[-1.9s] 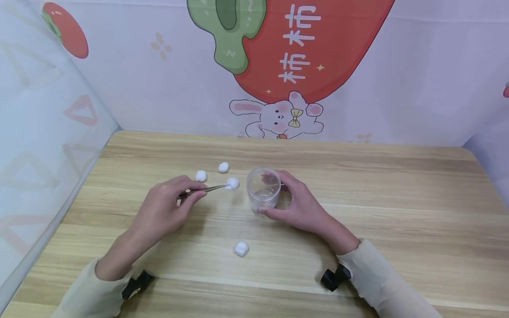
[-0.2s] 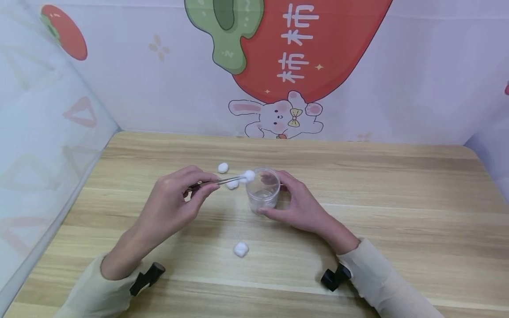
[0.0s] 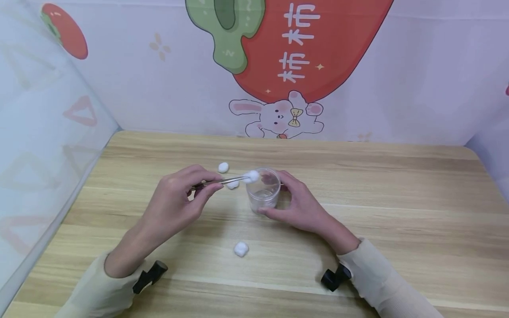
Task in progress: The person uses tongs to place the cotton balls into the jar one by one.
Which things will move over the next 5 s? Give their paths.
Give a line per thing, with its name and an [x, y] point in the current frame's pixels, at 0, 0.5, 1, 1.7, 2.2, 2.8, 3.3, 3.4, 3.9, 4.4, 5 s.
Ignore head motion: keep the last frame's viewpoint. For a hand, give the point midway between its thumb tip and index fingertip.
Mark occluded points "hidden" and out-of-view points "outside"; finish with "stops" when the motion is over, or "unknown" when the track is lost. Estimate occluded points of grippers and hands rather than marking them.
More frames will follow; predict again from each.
metal tweezers: [220, 182] [224, 183] [221, 185] [210, 215] [213, 237] [212, 247] [214, 244] [215, 244] [216, 243] [213, 236] [212, 218]
white cotton ball: [253, 176] [259, 191] stops
white cotton ball: [241, 249] [241, 249] [241, 249] [241, 249] [241, 249] [241, 249] [241, 249] [241, 249] [239, 247] [240, 240] [239, 219]
left hand: [221, 185] [225, 187] [223, 189] [211, 219] [218, 242] [215, 249] [217, 249] [217, 248] [218, 247] [216, 239] [211, 223]

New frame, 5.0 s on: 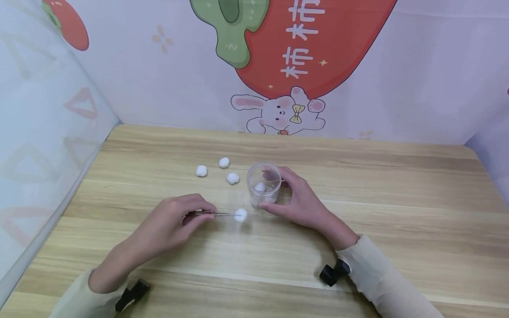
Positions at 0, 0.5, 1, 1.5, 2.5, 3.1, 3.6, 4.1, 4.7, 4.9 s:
metal tweezers: [213, 213] [210, 202] [215, 186] [215, 178] [224, 175] [227, 176] [223, 174] [211, 174] stops
white cotton ball: [240, 215] [239, 201] [246, 184] [246, 174] [254, 172] [257, 175] hidden hidden hidden hidden
left hand: [212, 218] [211, 207] [216, 191] [216, 182] [225, 180] [228, 182] [225, 179] [213, 178] stops

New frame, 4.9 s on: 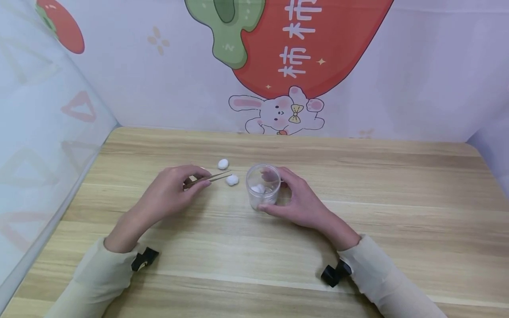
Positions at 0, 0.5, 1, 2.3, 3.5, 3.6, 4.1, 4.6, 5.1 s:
metal tweezers: [208, 178] [208, 182] [210, 182] [206, 175] [200, 170] [200, 169] [204, 170] [212, 172] [219, 176]
white cotton ball: [232, 180] [232, 180] [233, 180] [230, 172] [229, 163] [230, 163] [235, 163] [243, 166] [250, 172]
left hand: [209, 182] [210, 186] [212, 187] [208, 178] [204, 173] [204, 173] [209, 174] [217, 175] [222, 179]

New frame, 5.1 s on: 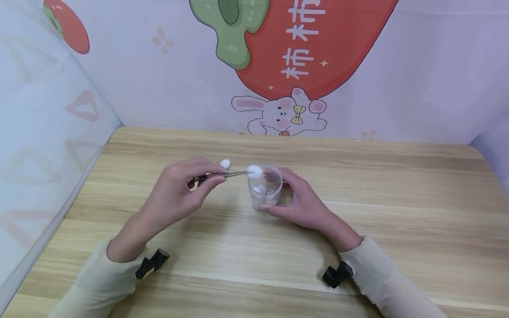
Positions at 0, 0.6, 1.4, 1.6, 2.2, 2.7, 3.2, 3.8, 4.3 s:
metal tweezers: [222, 176] [226, 177] [209, 171] [203, 170] [191, 174] [177, 175] [180, 179] stops
left hand: [225, 179] [228, 181] [211, 175] [206, 174] [192, 177] [179, 177] [180, 182] stops

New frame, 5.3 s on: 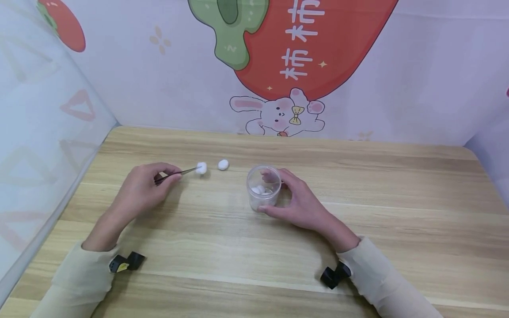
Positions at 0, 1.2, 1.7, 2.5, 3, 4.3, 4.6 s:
metal tweezers: [178, 174] [190, 173] [201, 172] [218, 173] [222, 177] [215, 172] [210, 170]
white cotton ball: [201, 168] [222, 165] [234, 165] [252, 170] [254, 174] hidden hidden
left hand: [180, 177] [195, 177] [206, 177] [223, 178] [225, 181] [218, 177] [211, 175]

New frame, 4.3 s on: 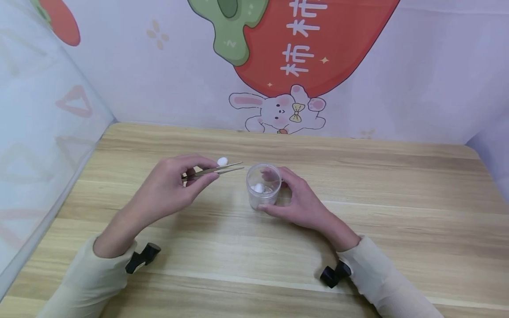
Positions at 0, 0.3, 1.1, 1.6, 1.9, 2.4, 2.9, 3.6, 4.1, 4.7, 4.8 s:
metal tweezers: [214, 170] [208, 169] [199, 165] [202, 165] [201, 166] [202, 166] [201, 166] [200, 163] [200, 164] [207, 170] [209, 170]
white cotton ball: [223, 162] [223, 162] [223, 162] [223, 162] [222, 163] [221, 163] [221, 162] [224, 158] [230, 158] [240, 164] [242, 165]
left hand: [217, 175] [210, 173] [200, 169] [202, 170] [203, 171] [203, 170] [201, 169] [202, 166] [204, 168] [210, 175] [211, 177]

